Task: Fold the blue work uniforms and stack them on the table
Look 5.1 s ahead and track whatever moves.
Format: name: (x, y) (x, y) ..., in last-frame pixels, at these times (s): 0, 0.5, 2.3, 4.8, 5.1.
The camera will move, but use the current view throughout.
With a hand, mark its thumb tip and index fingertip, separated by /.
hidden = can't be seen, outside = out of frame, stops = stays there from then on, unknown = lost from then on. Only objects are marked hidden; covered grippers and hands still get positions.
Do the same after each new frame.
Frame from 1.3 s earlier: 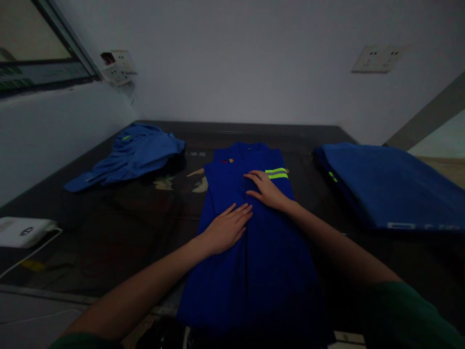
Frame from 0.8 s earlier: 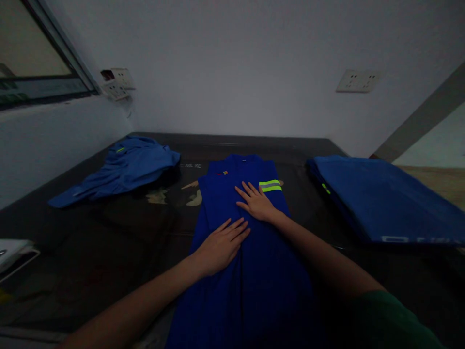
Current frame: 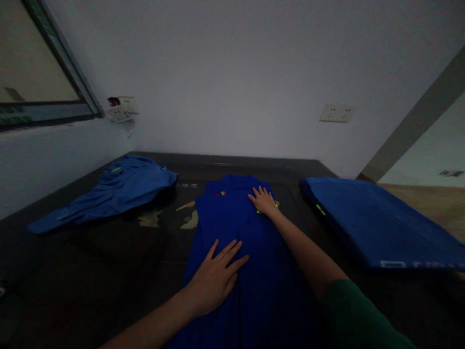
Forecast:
dark royal blue work uniform: (240, 254) (240, 254) (243, 291) (255, 257) (253, 251)
left hand: (231, 274)/(250, 258) (232, 275)/(250, 257) outside (222, 202)/(217, 205) (213, 199)/(213, 200)
right hand: (248, 196)/(254, 188) (256, 187)/(262, 181) outside (280, 203)/(276, 204) (278, 198)/(277, 194)

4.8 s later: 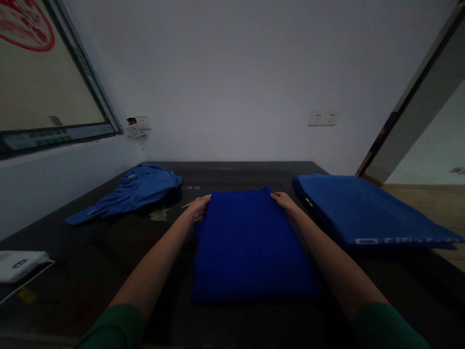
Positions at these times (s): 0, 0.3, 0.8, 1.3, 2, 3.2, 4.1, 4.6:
dark royal blue work uniform: (248, 242) (246, 236) (244, 236) (245, 237) (245, 237) (248, 240) (245, 233) (245, 233)
left hand: (219, 195)/(215, 199) (212, 195)/(212, 195) (209, 198)/(208, 196) (210, 193)/(209, 198) (231, 199)/(231, 194) unknown
right hand: (271, 196)/(268, 198) (270, 193)/(269, 190) (266, 194)/(268, 189) (270, 192)/(269, 187) (252, 196)/(255, 189) (269, 190)/(270, 190) (257, 195)/(257, 189) (260, 209)/(259, 200)

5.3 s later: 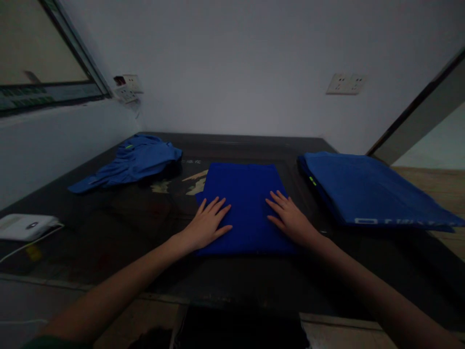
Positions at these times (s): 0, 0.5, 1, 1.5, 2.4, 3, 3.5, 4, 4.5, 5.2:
left hand: (232, 228)/(234, 207) (236, 247)/(244, 218) (218, 259)/(225, 220) (199, 199)/(201, 192) (201, 194)/(200, 189) (203, 192)/(204, 190) (205, 199)/(210, 189) (212, 210)/(217, 197) (203, 196)/(208, 188) (204, 191)/(203, 186)
right hand: (267, 218)/(263, 202) (263, 241)/(257, 217) (284, 237)/(281, 217) (291, 211)/(289, 199) (218, 197)/(211, 196) (210, 193)/(205, 193) (210, 190)/(205, 189) (210, 189)/(204, 188) (208, 197)/(206, 186) (285, 193)/(286, 183)

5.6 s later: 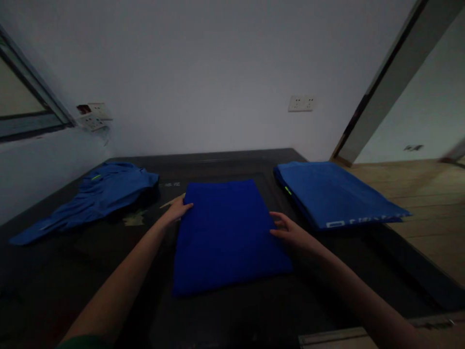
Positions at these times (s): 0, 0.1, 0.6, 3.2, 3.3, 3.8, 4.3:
dark royal blue work uniform: (227, 233) (225, 234) (252, 216) (320, 189) stops
light blue NJPC work shirt: (105, 196) (105, 196) (105, 196) (115, 197) (119, 198) (182, 220) (202, 243)
left hand: (194, 202)/(191, 197) (192, 200)/(186, 192) (218, 184)/(213, 168) (140, 217)/(147, 207) (145, 217)/(153, 208) (237, 252)/(242, 242) (209, 234)/(206, 215)
right hand: (270, 231)/(268, 215) (268, 235)/(265, 214) (301, 214)/(290, 190) (271, 250)/(263, 243) (271, 250)/(263, 243) (267, 245)/(261, 241) (260, 254)/(256, 231)

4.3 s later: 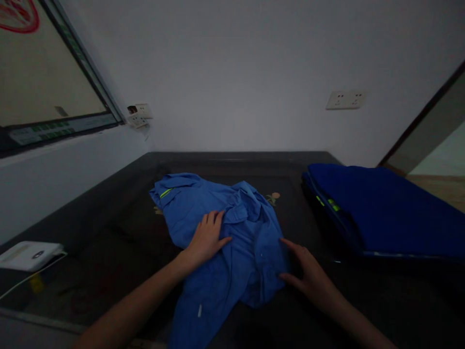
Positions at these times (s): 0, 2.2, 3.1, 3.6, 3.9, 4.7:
light blue NJPC work shirt: (222, 242) (216, 258) (244, 248) (231, 256) (208, 316) (215, 289)
left hand: (230, 236)/(228, 216) (190, 205)/(196, 202) (208, 195)/(206, 185) (109, 177)/(118, 164) (155, 239)/(165, 226) (174, 219)/(174, 217)
right hand: (284, 268)/(281, 241) (275, 302)/(257, 292) (261, 180)/(255, 179) (389, 206)/(369, 189) (318, 273)/(305, 255) (269, 214)/(270, 215)

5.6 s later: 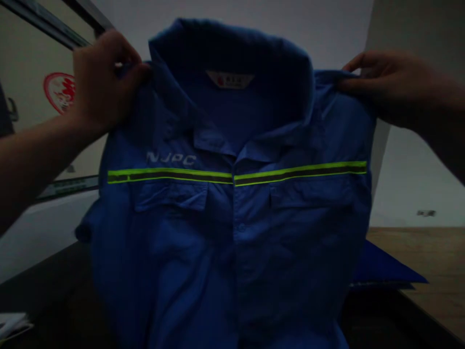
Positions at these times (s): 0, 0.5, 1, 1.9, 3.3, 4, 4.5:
light blue NJPC work shirt: (234, 218) (233, 212) (232, 209) (225, 321) (225, 314) stops

